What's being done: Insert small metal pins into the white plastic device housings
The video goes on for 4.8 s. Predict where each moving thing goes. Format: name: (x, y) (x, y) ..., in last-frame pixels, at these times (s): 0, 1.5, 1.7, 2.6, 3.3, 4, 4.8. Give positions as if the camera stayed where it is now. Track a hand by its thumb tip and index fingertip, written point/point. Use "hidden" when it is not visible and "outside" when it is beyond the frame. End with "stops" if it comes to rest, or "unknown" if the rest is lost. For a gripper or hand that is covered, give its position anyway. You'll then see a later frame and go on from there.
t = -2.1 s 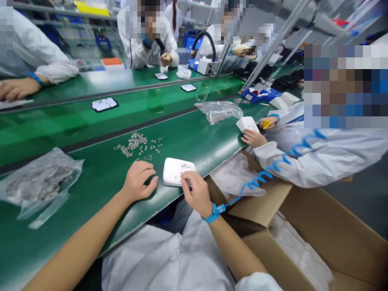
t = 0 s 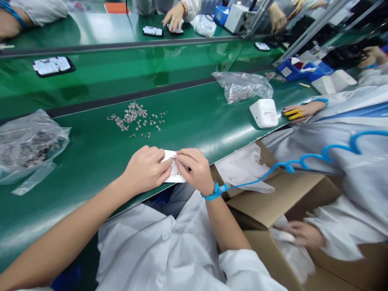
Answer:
white plastic housing: (172, 167) (158, 176) (159, 176) (159, 174) (158, 176) (159, 173) (158, 170)
left hand: (170, 164)/(166, 164) (145, 167)/(146, 172) (149, 169)/(147, 176) (156, 168)/(155, 170) (157, 174)/(155, 173) (154, 171)/(147, 176) (154, 171)/(147, 174)
right hand: (178, 162)/(173, 158) (168, 160)/(163, 164) (162, 166)/(160, 169) (166, 173)/(160, 170) (166, 174)/(159, 171) (165, 167)/(162, 162) (164, 168)/(163, 162)

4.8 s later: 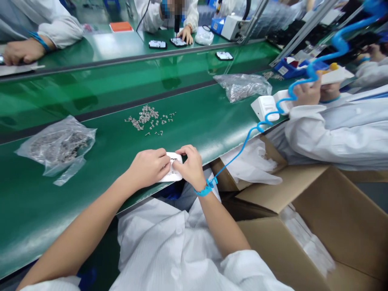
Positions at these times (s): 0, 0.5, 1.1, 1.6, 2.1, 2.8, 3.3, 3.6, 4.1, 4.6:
white plastic housing: (169, 167) (119, 178) (22, 198) stops
white plastic housing: (266, 108) (266, 108) (222, 131) (175, 152) (181, 153) (184, 153) stops
right hand: (177, 161)/(177, 155) (240, 118)/(251, 110) (214, 137)/(220, 135) (179, 164)/(182, 159) (186, 154)/(185, 152) (188, 145)/(188, 147) (192, 150)/(186, 148) (191, 151)/(185, 149) (188, 151)/(184, 153) (187, 148)/(184, 142)

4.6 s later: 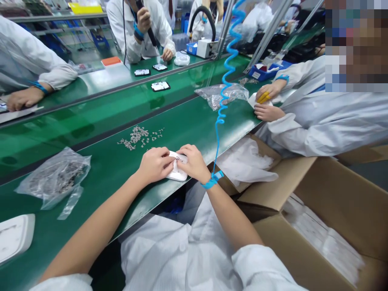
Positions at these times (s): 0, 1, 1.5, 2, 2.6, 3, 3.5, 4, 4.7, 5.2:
white plastic housing: (175, 166) hidden hidden (174, 173) (159, 170) (161, 170) (162, 171) (163, 172) (165, 169) (165, 169)
left hand: (173, 161)/(173, 162) (171, 169)/(173, 170) (170, 166)/(174, 163) (171, 169)/(172, 167) (166, 151)/(166, 155) (161, 151)/(163, 154) (161, 155)/(162, 158) (164, 163)/(165, 162) (167, 163)/(165, 165) (168, 163)/(162, 166)

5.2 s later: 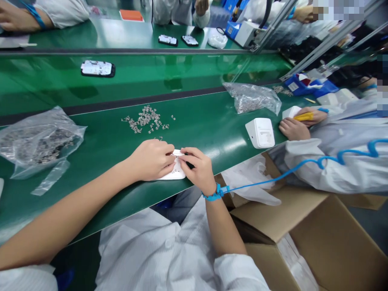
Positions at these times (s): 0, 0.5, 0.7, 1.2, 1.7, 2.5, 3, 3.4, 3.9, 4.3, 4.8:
white plastic housing: (170, 167) (171, 166) (170, 167) (170, 167) (141, 190) outside hidden hidden hidden hidden hidden
white plastic housing: (261, 133) (261, 133) (261, 133) (261, 133) (261, 133) (261, 133) (261, 133) (238, 137) (170, 172) (149, 199) outside
left hand: (177, 162)/(168, 163) (177, 163)/(167, 164) (176, 164)/(166, 164) (175, 164)/(167, 163) (140, 191)/(139, 195) outside unknown
right hand: (183, 160)/(177, 160) (182, 160)/(178, 149) (181, 160)/(177, 149) (182, 158)/(179, 149) (188, 153)/(186, 153) (184, 158)/(182, 157) (184, 158)/(181, 158) (216, 142)/(226, 138) (184, 128)/(182, 129) (174, 117)/(174, 120) (174, 181)/(174, 175)

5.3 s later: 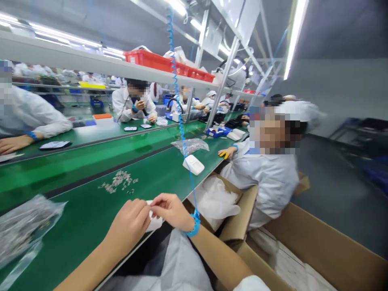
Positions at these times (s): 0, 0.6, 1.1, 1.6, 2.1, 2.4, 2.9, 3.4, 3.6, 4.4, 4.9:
white plastic housing: (152, 217) (144, 185) (143, 184) (146, 185) (144, 186) (144, 187) (144, 183) (140, 187) (139, 185) (150, 182) (133, 191)
left hand: (150, 211)/(150, 219) (145, 206)/(142, 215) (145, 207)/(140, 214) (148, 216)/(150, 211) (149, 214)/(148, 212) (150, 214)/(148, 213) (148, 214)/(147, 213) (148, 216)/(143, 216) (146, 214)/(140, 215) (143, 212)/(143, 210) (140, 199)/(142, 201)
right hand: (150, 211)/(152, 208) (157, 198)/(155, 199) (153, 207)/(153, 208) (151, 207)/(152, 208) (158, 210)/(150, 208) (157, 211)/(151, 211) (152, 207)/(150, 202) (148, 185)/(148, 184) (142, 178)/(139, 180) (144, 178)/(146, 180) unknown

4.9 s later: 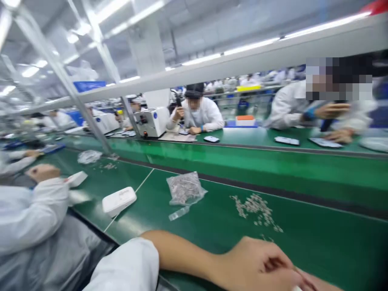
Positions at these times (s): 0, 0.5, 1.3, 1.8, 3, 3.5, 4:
white plastic housing: outside outside outside outside (218, 262) hidden hidden
left hand: (296, 278)/(289, 273) outside outside/(277, 283) outside/(291, 287) (217, 261)/(220, 258) unknown

